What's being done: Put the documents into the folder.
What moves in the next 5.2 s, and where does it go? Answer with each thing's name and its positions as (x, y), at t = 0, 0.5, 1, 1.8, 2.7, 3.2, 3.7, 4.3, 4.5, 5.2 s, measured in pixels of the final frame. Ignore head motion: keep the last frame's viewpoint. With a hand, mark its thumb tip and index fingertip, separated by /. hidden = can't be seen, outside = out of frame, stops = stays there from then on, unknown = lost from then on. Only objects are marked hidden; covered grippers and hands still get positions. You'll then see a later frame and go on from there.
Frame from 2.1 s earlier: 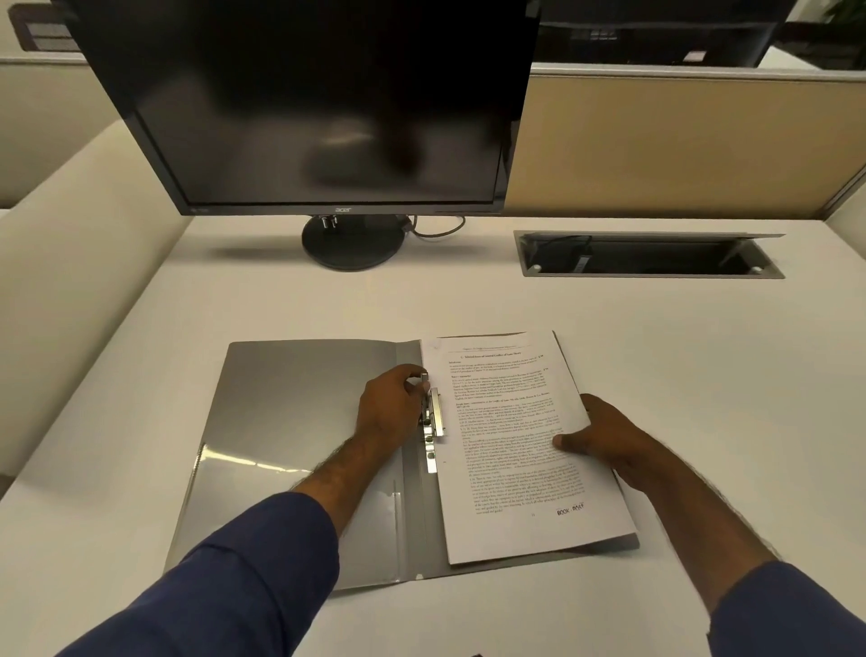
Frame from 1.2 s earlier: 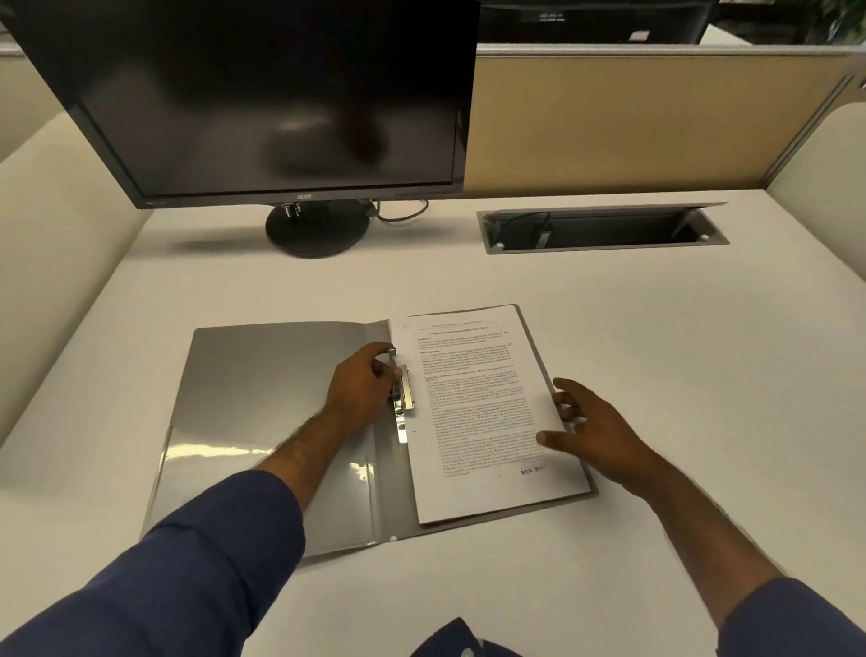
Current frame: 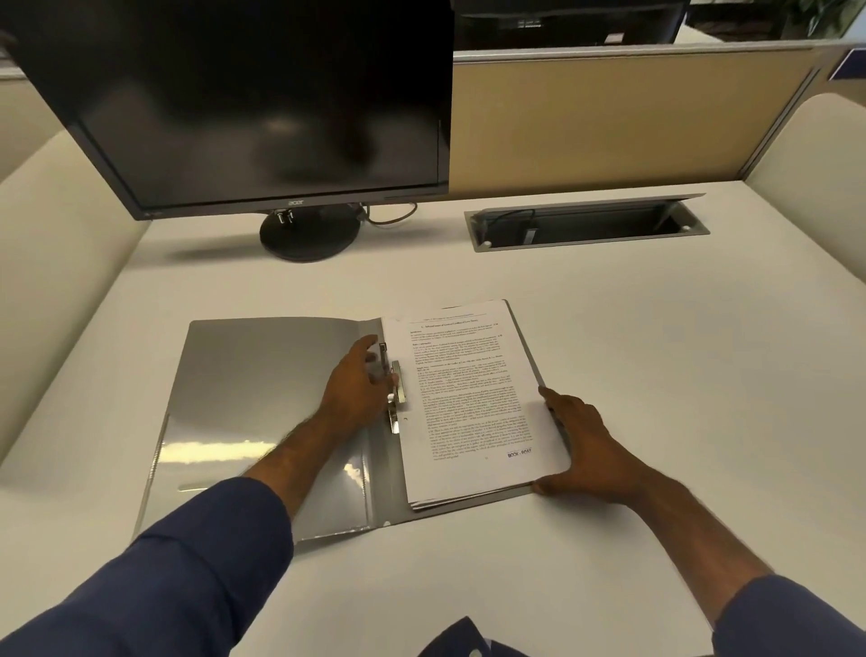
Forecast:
grey plastic folder: (375, 417) (371, 415) (386, 415) (398, 414) (389, 417) stops
stack of printed documents: (470, 398) (470, 397) (490, 400) (515, 394) (498, 393) stops
left hand: (394, 379)/(378, 340) (436, 498)/(409, 450) (439, 517)/(416, 454) (453, 509)/(429, 455) (449, 523)/(433, 484) (441, 457)/(418, 428) (431, 461)/(424, 431) (402, 389)/(391, 370) (383, 355)/(383, 343) (417, 383)/(415, 384)
right hand: (532, 486)/(544, 385) (530, 485)/(543, 384) (544, 493)/(567, 395) (561, 481)/(566, 389) (553, 462)/(558, 386) (545, 375)/(550, 367) (547, 370)/(543, 362) (435, 368)/(434, 355) (475, 376)/(471, 361) (491, 395)/(490, 369)

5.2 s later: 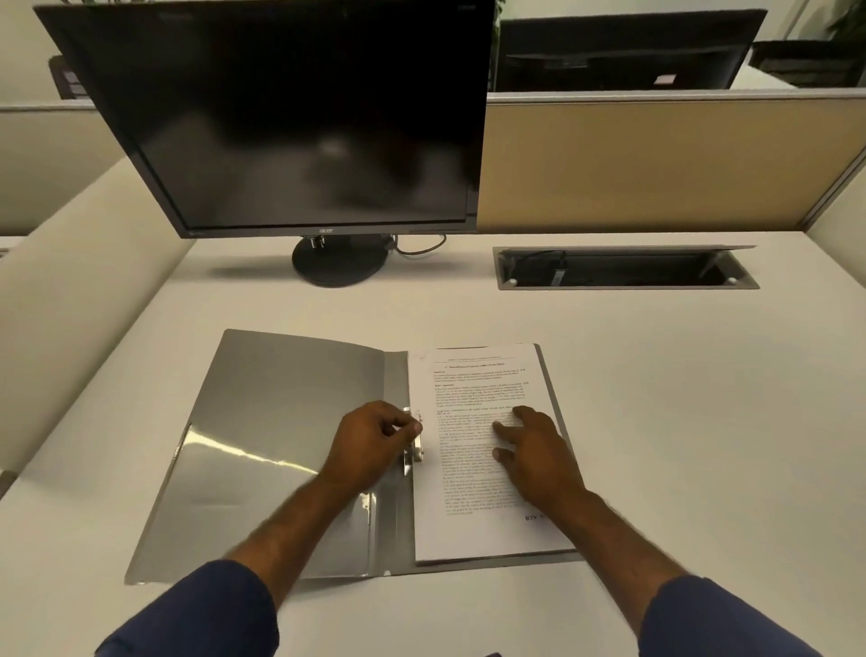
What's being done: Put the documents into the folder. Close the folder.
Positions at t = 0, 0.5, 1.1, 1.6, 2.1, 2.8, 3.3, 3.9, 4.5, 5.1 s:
grey plastic folder: (387, 456) (387, 456) (387, 456) (387, 456) (387, 456) (387, 456) (387, 456) (427, 454) (527, 446) (519, 446)
left hand: (418, 427)/(416, 427) (422, 491)/(401, 438) (448, 500)/(408, 463) (444, 506)/(414, 471) (443, 514)/(410, 474) (344, 449)/(311, 421) (271, 433)/(214, 428) (343, 343)/(345, 313) (495, 446)/(484, 448) (472, 478)/(436, 481)
right hand: (495, 446)/(498, 417) (497, 447)/(500, 418) (496, 446)/(499, 419) (497, 447)/(500, 420) (503, 452)/(500, 421) (504, 454)/(500, 421) (532, 443)/(548, 409) (554, 449)/(590, 417) (632, 403)/(628, 422) (584, 491)/(613, 464)

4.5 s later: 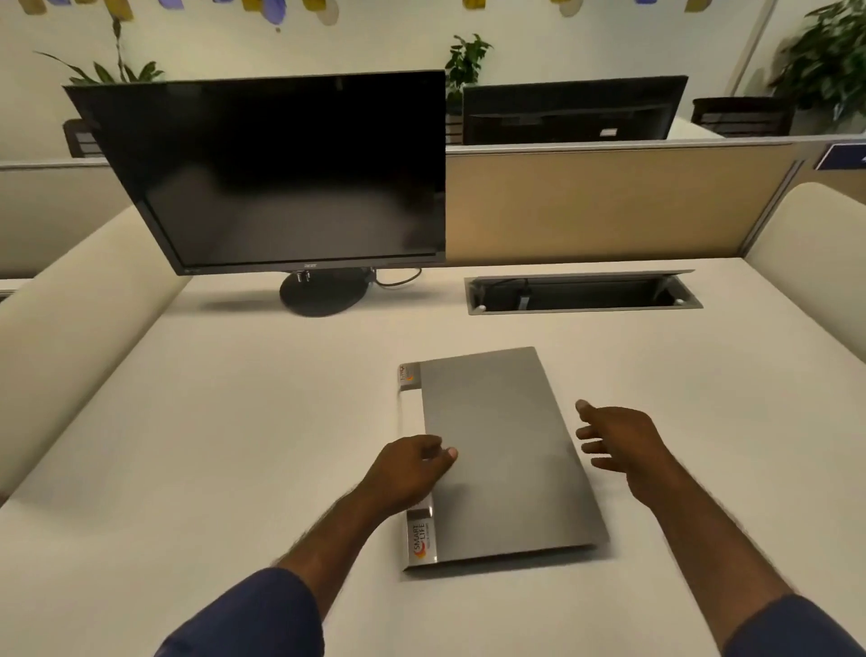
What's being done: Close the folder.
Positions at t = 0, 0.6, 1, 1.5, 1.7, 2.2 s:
grey plastic folder: (492, 454) (488, 457) (484, 454) (450, 405) (413, 367) (367, 354)
left hand: (454, 447)/(448, 451) (437, 480)/(405, 485) (440, 505)/(424, 475) (384, 462)/(377, 429) (348, 411)/(344, 386) (308, 374)/(311, 369)
right hand: (576, 404)/(576, 423) (542, 490)/(569, 466) (541, 490)/(589, 461) (507, 444)/(515, 428) (467, 396)/(478, 382) (405, 366)/(417, 362)

